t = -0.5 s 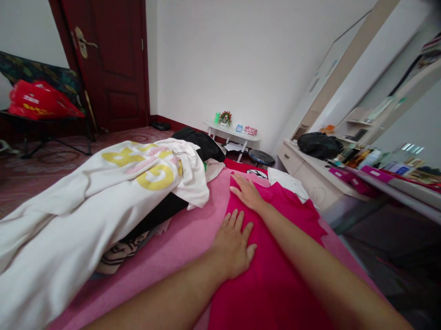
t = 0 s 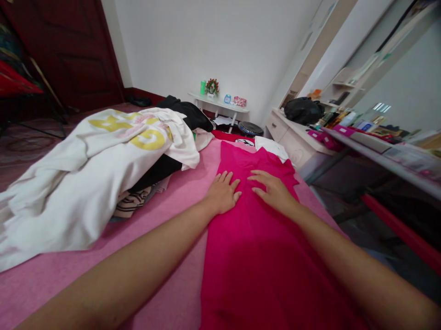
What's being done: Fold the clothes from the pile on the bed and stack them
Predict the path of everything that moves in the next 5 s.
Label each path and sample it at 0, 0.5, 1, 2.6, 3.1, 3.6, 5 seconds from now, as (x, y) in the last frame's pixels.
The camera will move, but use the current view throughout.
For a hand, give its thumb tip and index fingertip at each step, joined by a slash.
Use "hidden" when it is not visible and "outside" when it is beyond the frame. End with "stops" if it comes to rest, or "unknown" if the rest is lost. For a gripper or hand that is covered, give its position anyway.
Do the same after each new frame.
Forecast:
magenta T-shirt: (258, 229) (263, 235) (268, 223) (260, 209) (261, 210) (270, 214) (247, 194)
left hand: (241, 192)/(239, 180) (241, 197)/(238, 184) (251, 286)/(255, 238) (249, 168)/(250, 170) (264, 190)/(260, 177) (268, 224)/(263, 199) (252, 205)/(259, 195)
right hand: (255, 187)/(247, 180) outside (275, 323)/(268, 321) unknown

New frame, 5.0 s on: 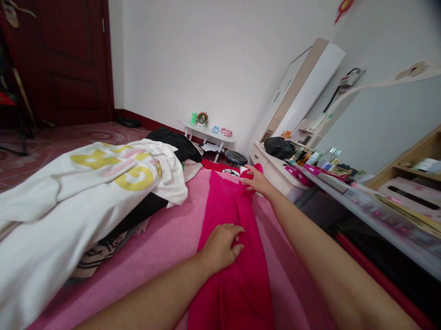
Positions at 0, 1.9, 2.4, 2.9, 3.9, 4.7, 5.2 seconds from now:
magenta T-shirt: (234, 234) (242, 266) (237, 236) (228, 224) (234, 259) (244, 286) (238, 238)
left hand: (240, 247)/(246, 235) outside (260, 296)/(259, 261) (258, 283)/(254, 249) (216, 237)/(229, 239) outside (218, 212)/(216, 212)

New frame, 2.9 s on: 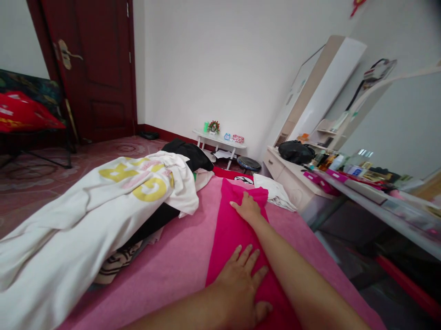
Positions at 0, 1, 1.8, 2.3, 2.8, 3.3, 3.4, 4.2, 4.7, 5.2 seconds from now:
magenta T-shirt: (241, 237) (248, 277) (259, 312) (252, 254) (251, 278) (244, 266) (242, 268) (243, 275) (246, 272) (246, 272)
left hand: (277, 310)/(270, 267) (228, 251)/(242, 253) outside (229, 224)/(227, 224) outside/(232, 307) (229, 217)/(229, 208) (229, 215)/(230, 207) (235, 228)/(243, 225) (234, 213)/(235, 208) (227, 216)/(231, 210)
right hand: (233, 201)/(243, 194) (268, 252)/(260, 242) outside (280, 245)/(278, 241) (292, 328)/(279, 285) (264, 224)/(266, 220) (264, 224)/(266, 219) (246, 235)/(246, 226) (271, 215)/(272, 214) (274, 221)/(276, 224)

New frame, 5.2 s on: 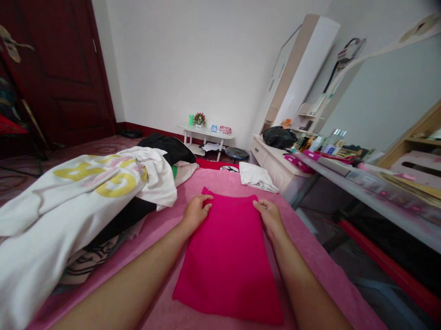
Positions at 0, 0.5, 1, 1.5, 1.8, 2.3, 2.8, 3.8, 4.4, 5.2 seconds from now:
magenta T-shirt: (229, 252) (229, 247) (228, 247) (235, 182) (228, 207) (227, 207) (234, 198) (253, 174) (255, 176) (258, 182)
left hand: (210, 204)/(213, 198) (208, 195)/(208, 186) (210, 204)/(203, 189) (208, 183)/(214, 179) (196, 210)/(202, 214) (213, 207)/(206, 209) (243, 226)/(248, 228) (228, 216)/(231, 220) (228, 216)/(231, 220) (237, 264)/(237, 236)
right hand: (253, 203)/(255, 206) (257, 200)/(257, 198) (245, 208)/(248, 210) unknown

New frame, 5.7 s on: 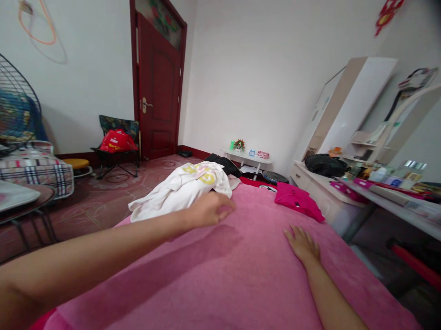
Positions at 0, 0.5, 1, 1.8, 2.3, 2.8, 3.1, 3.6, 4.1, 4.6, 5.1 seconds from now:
white shirt with yellow letters: (183, 188) (179, 190) (232, 222) (232, 239) (274, 227) (266, 226) (275, 227) (279, 224) (262, 260) stops
black garment: (212, 191) (212, 191) (222, 183) (220, 178) (206, 190) (194, 195) (195, 200) (187, 195) (184, 200) (210, 192) (190, 193)
left hand: (225, 211)/(234, 211) (187, 170)/(178, 172) (276, 271)/(275, 252) (226, 216)/(239, 196) (202, 164)/(210, 164) (191, 166)/(191, 165) (216, 196)/(219, 188) (255, 209)/(255, 200) (244, 208)/(250, 205) (231, 156)/(231, 145) (254, 195)/(252, 187)
right hand: (287, 231)/(293, 226) (287, 231)/(293, 226) (289, 232)/(293, 228) (265, 225)/(263, 222) (302, 229)/(306, 231) (289, 221)/(292, 218) (255, 216)/(257, 211) (244, 241)/(239, 244) (272, 216)/(272, 212) stops

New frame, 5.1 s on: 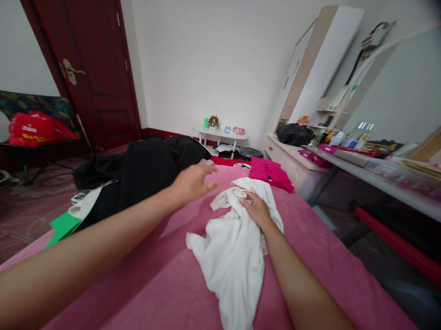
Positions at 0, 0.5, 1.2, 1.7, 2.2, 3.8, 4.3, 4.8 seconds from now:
white shirt with yellow letters: (236, 240) (239, 241) (216, 207) (263, 200) (265, 199) (209, 193) (250, 169) (247, 220)
left hand: (217, 181)/(215, 170) (244, 220)/(245, 220) (203, 180)/(201, 183) (232, 206)/(234, 183) (218, 200)/(220, 196) (194, 153)/(194, 154) (199, 138)/(202, 153) (187, 145)/(182, 140)
right hand: (242, 199)/(243, 192) (255, 188)/(252, 190) (221, 219)/(229, 221) unknown

